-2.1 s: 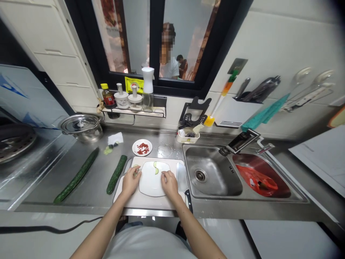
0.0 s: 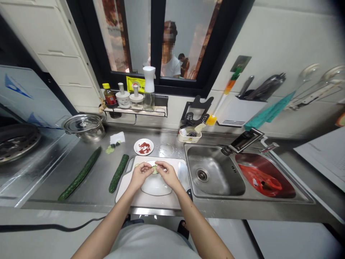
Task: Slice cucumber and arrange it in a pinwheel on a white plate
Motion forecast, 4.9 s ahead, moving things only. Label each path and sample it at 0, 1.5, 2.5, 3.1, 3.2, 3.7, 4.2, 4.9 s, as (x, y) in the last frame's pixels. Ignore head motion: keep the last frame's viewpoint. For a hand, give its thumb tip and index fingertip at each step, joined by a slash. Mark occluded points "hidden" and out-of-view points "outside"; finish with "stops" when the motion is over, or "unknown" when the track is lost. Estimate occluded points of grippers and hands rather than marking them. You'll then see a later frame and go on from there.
left hand: (154, 168)/(151, 168) (155, 167)/(152, 161) (156, 167)/(154, 160) (155, 167)/(154, 163) (155, 168)/(154, 164) (155, 168)/(155, 165) (155, 167)/(155, 165) (156, 171)/(159, 168)

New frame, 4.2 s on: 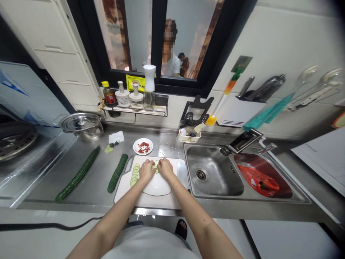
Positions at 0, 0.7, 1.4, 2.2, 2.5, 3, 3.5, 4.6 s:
right hand: (159, 165)/(159, 165) (160, 165)/(159, 164) (161, 169)/(158, 168) (160, 170)/(158, 169) (160, 172)/(158, 171) (160, 171)/(157, 168) stops

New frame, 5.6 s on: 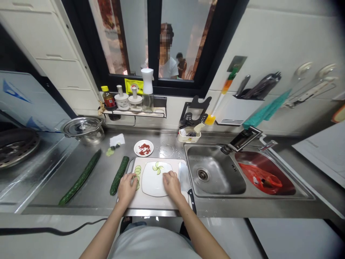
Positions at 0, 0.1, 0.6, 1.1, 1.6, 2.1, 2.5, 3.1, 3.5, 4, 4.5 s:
thin cucumber slice: (137, 186) (137, 186) (135, 186) (136, 185) (155, 188) (159, 189) (160, 190) (157, 186) (156, 185) (158, 185) (160, 184)
left hand: (136, 178)/(136, 175) (134, 181)/(134, 179) (135, 188)/(132, 185) (135, 185)/(134, 188) (155, 184)/(153, 186) (159, 184)/(158, 184) (161, 185)/(159, 186) (156, 183)/(157, 181) (158, 185)/(157, 180) (161, 187)/(159, 179) (161, 185)/(161, 176)
right hand: (165, 176)/(163, 175) (168, 179)/(165, 178) (172, 186)/(169, 186) (173, 188)/(170, 187) (163, 184)/(161, 180) (160, 184)/(160, 188) (162, 184)/(162, 188) (160, 186)/(158, 188) (161, 187)/(160, 189) (163, 187)/(163, 191) (164, 185)/(164, 189)

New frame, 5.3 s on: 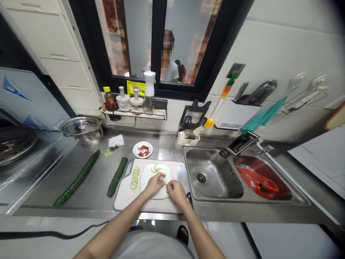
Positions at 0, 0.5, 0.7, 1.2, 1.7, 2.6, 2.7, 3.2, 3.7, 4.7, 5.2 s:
thin cucumber slice: (134, 186) (134, 186) (134, 186) (134, 186) (134, 186) (134, 186) (134, 186) (134, 186) (134, 186) (133, 185) (142, 181)
left hand: (162, 183)/(165, 177) (163, 179)/(166, 174) (163, 179)/(166, 173) (164, 179)/(165, 176) (164, 179)/(165, 175) (164, 179)/(165, 176) (164, 179)/(165, 176) (164, 179)/(165, 176) (158, 182)/(158, 181) (131, 185)/(131, 185) (141, 178)/(138, 179)
right hand: (169, 184)/(168, 188) (169, 181)/(168, 182) (169, 181)/(168, 182) (169, 185)/(167, 183) (168, 185)/(168, 184) (168, 185)/(167, 183) (168, 185)/(167, 184) (169, 185)/(168, 185) (171, 185)/(169, 181) (169, 187)/(166, 185) (153, 177)/(151, 173)

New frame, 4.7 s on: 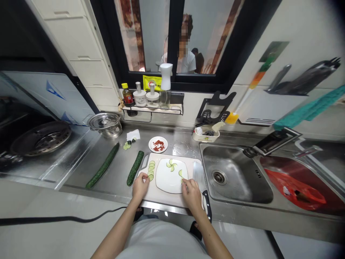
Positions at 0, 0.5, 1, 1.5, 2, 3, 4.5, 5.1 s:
thin cucumber slice: (149, 178) (158, 175) (163, 173) (164, 173) (167, 174) (177, 170) (180, 175) (182, 176)
left hand: (147, 178)/(147, 178) (157, 172)/(155, 173) (160, 170)/(161, 173) (166, 174)/(163, 167) (168, 176)/(167, 171) (175, 172)/(174, 171) (176, 176)/(177, 176) (177, 180)/(182, 179)
right hand: (184, 184)/(182, 181) (169, 172)/(167, 168) (167, 171)/(165, 173) (169, 172)/(168, 174) (170, 176)/(169, 177) (181, 172)/(180, 173) (183, 175)/(183, 174) (187, 176)/(188, 175)

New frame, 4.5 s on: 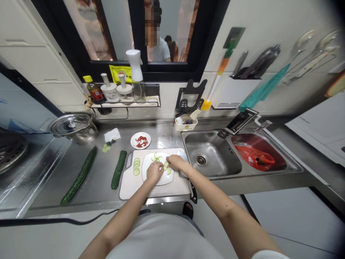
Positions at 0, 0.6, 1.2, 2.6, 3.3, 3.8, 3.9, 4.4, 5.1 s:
thin cucumber slice: (136, 173) (136, 173) (136, 173) (136, 171) (137, 172) (143, 169) (145, 169) (150, 171) (153, 169)
left hand: (162, 168)/(164, 167) (164, 171)/(168, 169) (163, 171)/(168, 169) (136, 171)/(137, 168) (135, 173)/(134, 171) (142, 167)/(141, 166) (144, 167)/(143, 166) (149, 168)/(148, 165) (149, 164)/(152, 166)
right hand: (169, 165)/(169, 164) (173, 165)/(173, 164) (173, 165)/(174, 165) (176, 165)/(174, 164) (172, 166)/(170, 166) (159, 165)/(156, 163) (154, 166)/(152, 163) (151, 167)/(149, 168) (156, 166)/(155, 167)

